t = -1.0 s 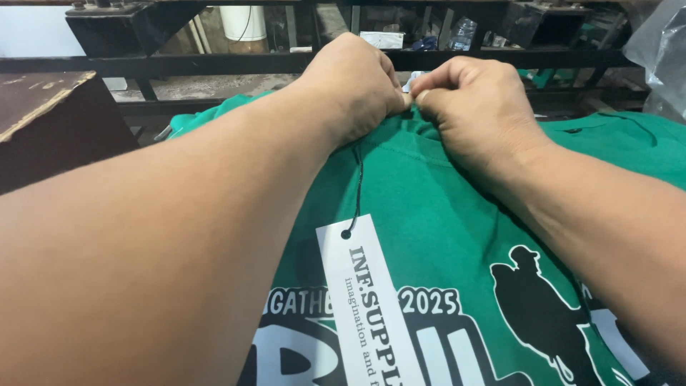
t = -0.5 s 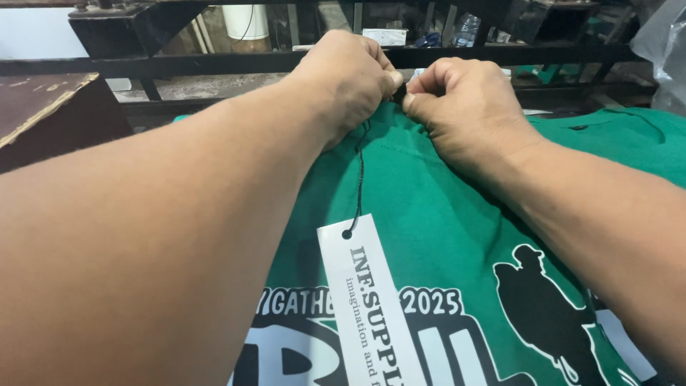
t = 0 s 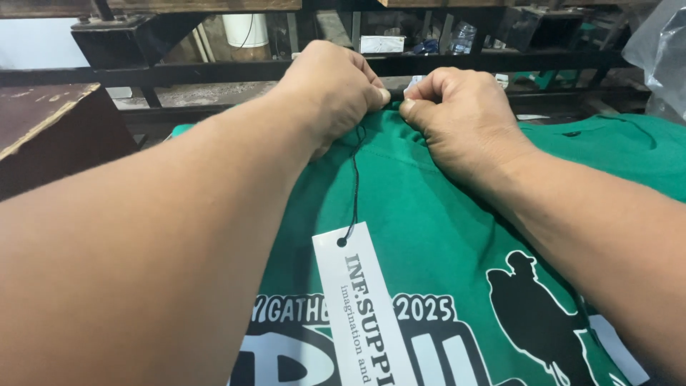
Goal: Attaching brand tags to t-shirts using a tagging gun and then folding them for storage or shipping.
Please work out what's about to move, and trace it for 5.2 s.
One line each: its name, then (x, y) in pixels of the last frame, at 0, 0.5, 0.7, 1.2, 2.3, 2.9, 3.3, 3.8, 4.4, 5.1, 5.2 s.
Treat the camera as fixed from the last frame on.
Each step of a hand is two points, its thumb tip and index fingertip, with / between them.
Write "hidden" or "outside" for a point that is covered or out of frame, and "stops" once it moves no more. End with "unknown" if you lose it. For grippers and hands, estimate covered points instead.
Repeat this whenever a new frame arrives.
green printed t-shirt: (407, 279) (413, 279) (411, 279) (413, 279) (414, 279) (411, 279) (406, 278) (398, 267) (398, 262) stops
white brand tag with black string: (363, 320) (369, 319) (367, 320) (368, 317) (368, 317) (368, 319) (362, 304) (378, 243) (419, 163) (437, 153) (437, 153)
left hand: (386, 103)/(383, 101) (398, 97)/(386, 104) (365, 107)/(372, 111) (390, 103)/(384, 104) (398, 100)/(387, 103) (390, 97)/(391, 105) (399, 91)/(393, 94) (390, 70)/(382, 86) (396, 127)/(376, 121) (425, 175)/(399, 120) (422, 185)/(416, 124)
right hand: (405, 107)/(406, 111) (408, 107)/(406, 112) (407, 107)/(405, 112) (409, 108)/(409, 110) (411, 90)/(411, 101) (410, 90)/(417, 111) (455, 76)/(459, 100) (531, 104)/(525, 120) (622, 116)/(610, 141) (584, 227)/(573, 263) (562, 260)/(562, 295)

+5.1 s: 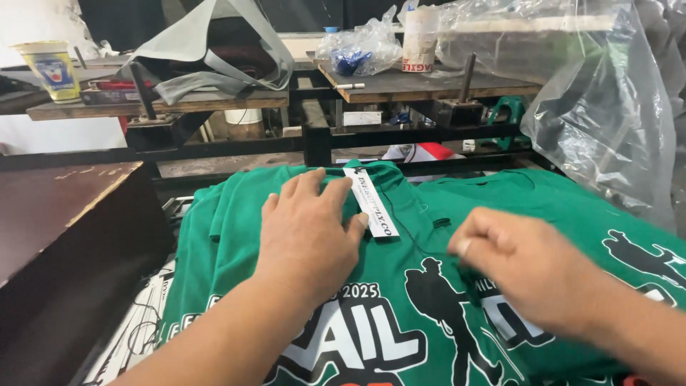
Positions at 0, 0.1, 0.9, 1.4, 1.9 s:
green printed t-shirt: (349, 274) (349, 274) (349, 274) (348, 274) (327, 270)
left hand: (363, 216)/(346, 182) (360, 222)/(354, 184) outside/(411, 300) (439, 364)/(426, 313) (389, 273)/(385, 310)
right hand: (459, 241)/(460, 267) (447, 263)/(452, 287) (431, 256)/(423, 252) (423, 223)/(419, 220) (422, 196)/(441, 191)

